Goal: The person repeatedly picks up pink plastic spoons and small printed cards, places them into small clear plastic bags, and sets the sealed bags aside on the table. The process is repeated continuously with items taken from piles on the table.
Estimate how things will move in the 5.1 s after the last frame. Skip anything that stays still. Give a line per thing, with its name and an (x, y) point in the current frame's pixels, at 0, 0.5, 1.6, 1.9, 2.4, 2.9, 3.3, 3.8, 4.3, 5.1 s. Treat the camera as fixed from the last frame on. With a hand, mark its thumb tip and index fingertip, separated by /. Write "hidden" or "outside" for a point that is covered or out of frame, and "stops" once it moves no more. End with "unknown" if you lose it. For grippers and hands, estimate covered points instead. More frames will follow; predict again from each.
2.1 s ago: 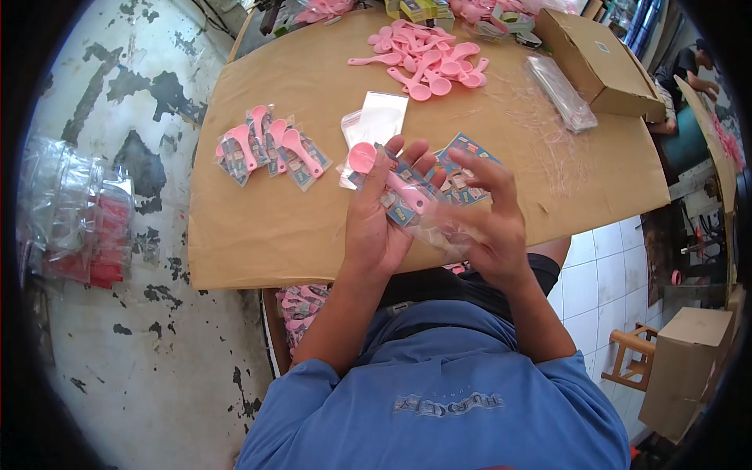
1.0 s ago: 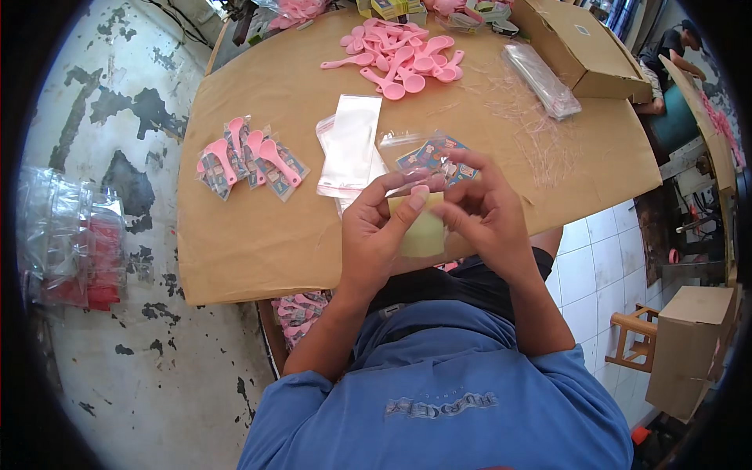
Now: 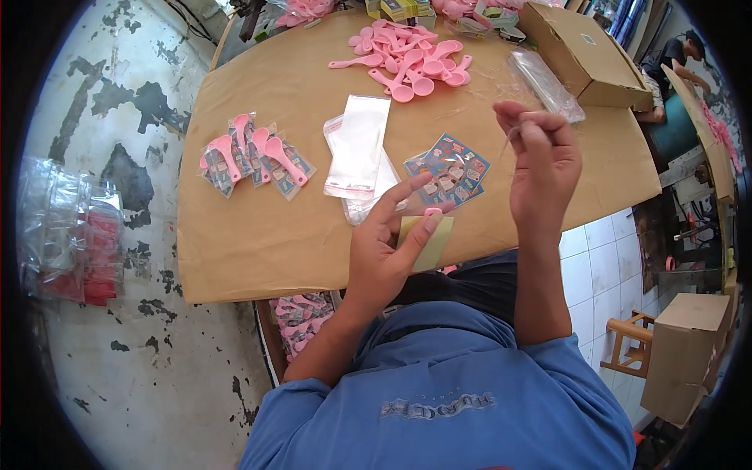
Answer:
clear packet with pink spoon and card: (425, 235) (423, 221) (428, 222) (429, 214) (276, 172) (259, 151) stops
clear plastic bag: (358, 146) (358, 146) (358, 146) (358, 146) (358, 146) (358, 146) (355, 143) (310, 126) (352, 140) (356, 127)
blue printed card: (454, 168) (454, 168) (454, 168) (454, 168) (454, 168) (454, 168) (459, 173) (478, 146) (430, 180) (441, 167)
left hand: (435, 218)/(425, 181) (420, 203)/(416, 177) (396, 215)/(402, 208) (417, 223)/(408, 186) (286, 175)/(277, 153) (325, 156)/(319, 154) (330, 162)/(320, 170) (305, 154)/(308, 152) (365, 155)/(366, 139) (389, 157)/(386, 135)
right hand: (516, 129)/(519, 121) (455, 196)/(445, 187) (461, 201)/(457, 202) (446, 204)/(460, 182) (452, 201)/(459, 174) (461, 176)/(480, 156) (459, 188)/(475, 162) (467, 162)/(477, 163) (433, 200)/(430, 191) (453, 185)/(446, 181)

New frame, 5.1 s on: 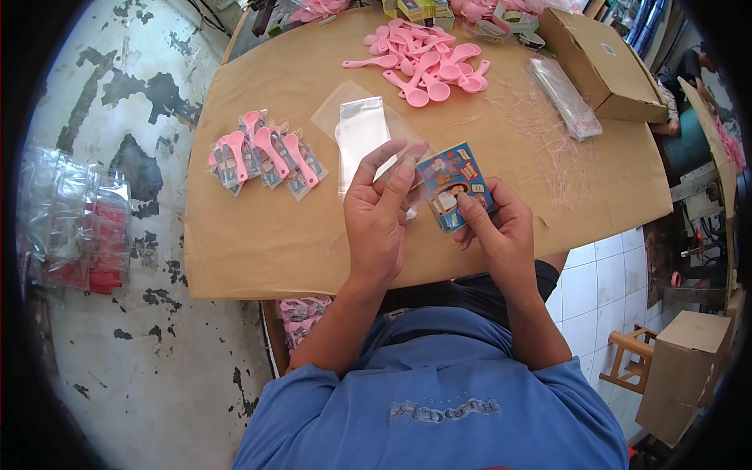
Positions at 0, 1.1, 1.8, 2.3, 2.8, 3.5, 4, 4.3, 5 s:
clear plastic bag: (369, 139) (425, 180) (434, 208) (429, 206) (360, 196) (351, 210) (357, 202) (347, 197) (334, 177)
blue printed card: (455, 186) (450, 191) (423, 200) (414, 194) (340, 193) (339, 204) (344, 195) (336, 189) (318, 172)
pink plastic spoon: hidden hidden hidden hidden hidden hidden hidden (479, 93) (456, 207)
left hand: (402, 165)/(400, 141) (432, 183)/(436, 158) (418, 182)/(391, 124) (423, 191)/(416, 137) (334, 171)/(350, 142) (313, 190)/(341, 164) (314, 185)/(347, 157) (308, 179)/(340, 149) (282, 175)/(296, 136)
right hand: (466, 197)/(460, 192) (475, 206)/(474, 202) (451, 211)/(455, 214) (437, 209)/(458, 204) (444, 232)/(443, 221) (438, 44)/(430, 36) (449, 78)/(440, 70) (474, 96)/(467, 89) (481, 221)/(488, 191)

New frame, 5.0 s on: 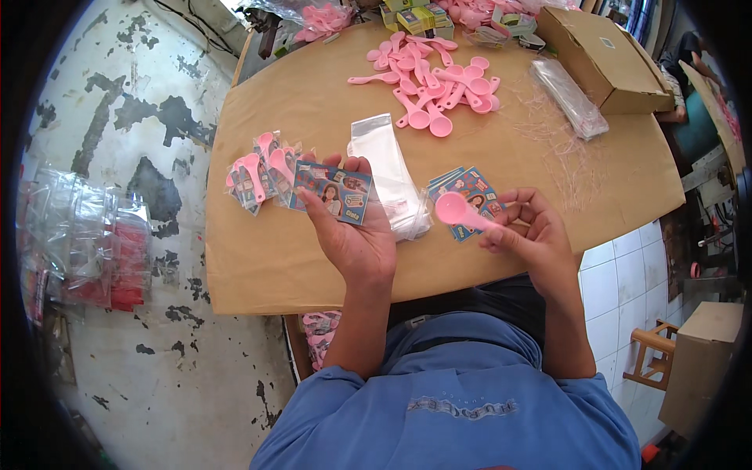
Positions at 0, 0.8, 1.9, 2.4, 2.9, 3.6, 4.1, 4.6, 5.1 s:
clear plastic bag: (347, 196) (371, 203) (426, 210) (454, 240) (456, 222) (471, 239) (455, 231) (462, 233) (465, 242)
blue printed card: (331, 192) (356, 199) (422, 202) (446, 216) (456, 230) (471, 250) (455, 234) (462, 237) (466, 245)
pink plastic spoon: (468, 216) (415, 229) (412, 190) (437, 204) (457, 197) (482, 225) (455, 206) (462, 209) (465, 216)
left hand: (297, 196)/(308, 157) (334, 200)/(346, 158) (411, 180)/(432, 158) (429, 191)/(460, 177) (462, 209)/(458, 172) (474, 239)/(461, 181) (454, 216)/(456, 194) (458, 215)/(457, 191) (466, 222)/(462, 199)
right hand: (492, 229)/(498, 198) (464, 248)/(468, 217) (466, 256)/(463, 237) (468, 229)/(453, 222) (487, 199)/(495, 157) (493, 175)/(496, 159) (530, 193)/(524, 190) (487, 205)/(478, 198) (532, 159)/(526, 163)

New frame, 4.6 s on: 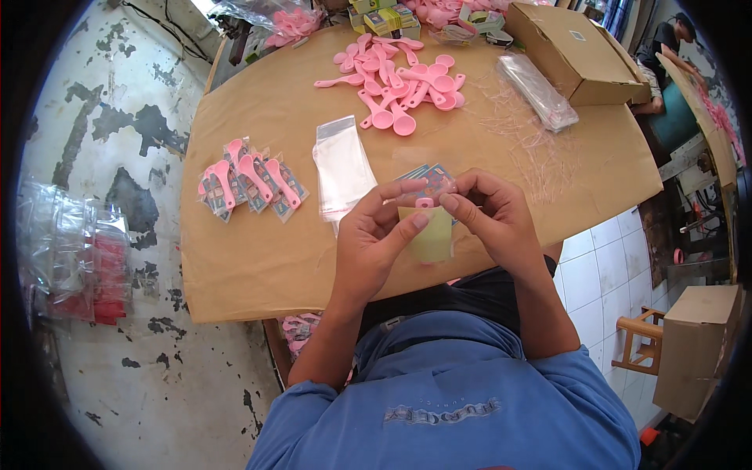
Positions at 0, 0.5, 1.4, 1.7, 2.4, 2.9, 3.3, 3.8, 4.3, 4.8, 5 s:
clear plastic bag: (425, 229) (430, 238) (436, 237) (440, 243) (355, 201) (282, 179) stops
blue printed card: (425, 234) (430, 242) (436, 239) (440, 244) (355, 203) (284, 181) stops
pink plastic spoon: (424, 206) (428, 212) (432, 209) (437, 216) (353, 200) (279, 177) stops
clear plastic bag: (344, 166) (344, 166) (344, 166) (344, 166) (344, 166) (344, 166) (333, 175) (282, 186) (322, 199) (347, 200) (353, 204)
blue printed card: (435, 182) (435, 182) (435, 182) (435, 182) (435, 182) (435, 182) (432, 201) (426, 199) (422, 201) (437, 197) (439, 188)
left hand: (420, 211)/(420, 188) (430, 218)/(426, 195) (406, 217)/(410, 205) (403, 224)/(411, 217) (365, 214)/(361, 186) (307, 189)/(300, 182) (320, 188)/(314, 197) (296, 191)/(296, 184) (334, 186)/(338, 171) (351, 184)/(352, 171) (353, 186)/(355, 175)
right hand: (450, 200)/(442, 194) (496, 151)/(491, 157) (464, 207)/(454, 204) (471, 221)/(461, 217) (462, 220)/(461, 192) (461, 201)/(474, 184) (440, 217)/(452, 184) (455, 197)/(458, 171) (441, 212)/(448, 187) (449, 202)/(461, 179) (455, 189)/(465, 178)

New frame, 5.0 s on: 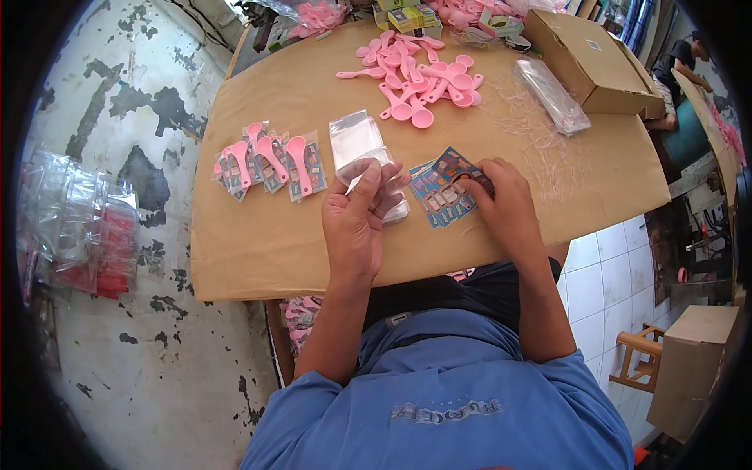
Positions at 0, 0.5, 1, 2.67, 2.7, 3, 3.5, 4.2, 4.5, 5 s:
clear plastic bag: (370, 182) (392, 171) (407, 187) (330, 203) (334, 206) (340, 215) (338, 226) (328, 177) (373, 177) (403, 184)
blue printed card: (452, 179) (448, 185) (436, 194) (324, 200) (328, 204) (324, 209) (325, 222) (314, 172) (352, 170) (393, 168)
pink plastic spoon: hidden hidden hidden hidden hidden hidden (392, 74) (428, 189) (385, 187) (384, 164)
left hand: (370, 171)/(372, 162) (395, 170)/(394, 153) (414, 182)/(413, 162) (300, 177)/(313, 161) (303, 179)/(318, 163) (312, 190)/(333, 173) (311, 197)/(331, 179) (279, 157)/(299, 136) (315, 154)/(343, 129) (377, 144)/(400, 129)
right hand: (467, 184)/(477, 174) (457, 196)/(448, 192) (456, 207)/(453, 196) (446, 133)/(447, 126) (440, 116)/(441, 110) (390, 94)/(395, 90) (390, 86)/(394, 70) (473, 183)/(477, 181) (439, 198)/(441, 188) (424, 203)/(443, 184)

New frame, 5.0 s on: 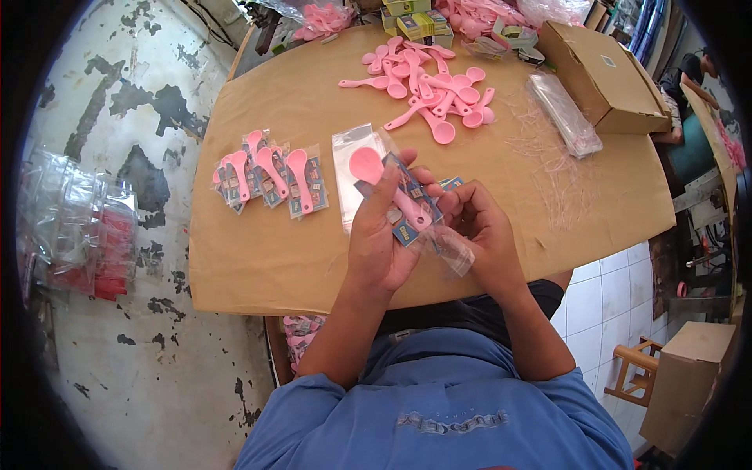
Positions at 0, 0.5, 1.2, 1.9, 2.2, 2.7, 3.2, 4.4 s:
clear plastic bag: (409, 211) (398, 206) (453, 214) (435, 240) (439, 241) (424, 238) (434, 227) (429, 234)
blue printed card: (399, 200) (389, 197) (453, 219) (434, 250) (439, 250) (424, 243) (434, 230) (429, 234)
pink plastic spoon: (389, 188) (377, 187) (460, 186) (442, 198) (435, 203) (425, 210) (434, 207) hidden
left hand: (382, 168)/(407, 151) (369, 168)/(398, 153) (398, 183)/(425, 156) (437, 229)/(416, 173) (449, 235)/(433, 174) (426, 221)/(430, 205) (410, 220)/(414, 195) (404, 249)/(406, 216)
right hand: (430, 231)/(450, 211) (476, 234)/(471, 190) (461, 222)/(460, 172) (450, 188)/(448, 163) (459, 185)/(460, 167) (537, 177)/(531, 172) (455, 208)/(448, 200) (447, 235)/(456, 161)

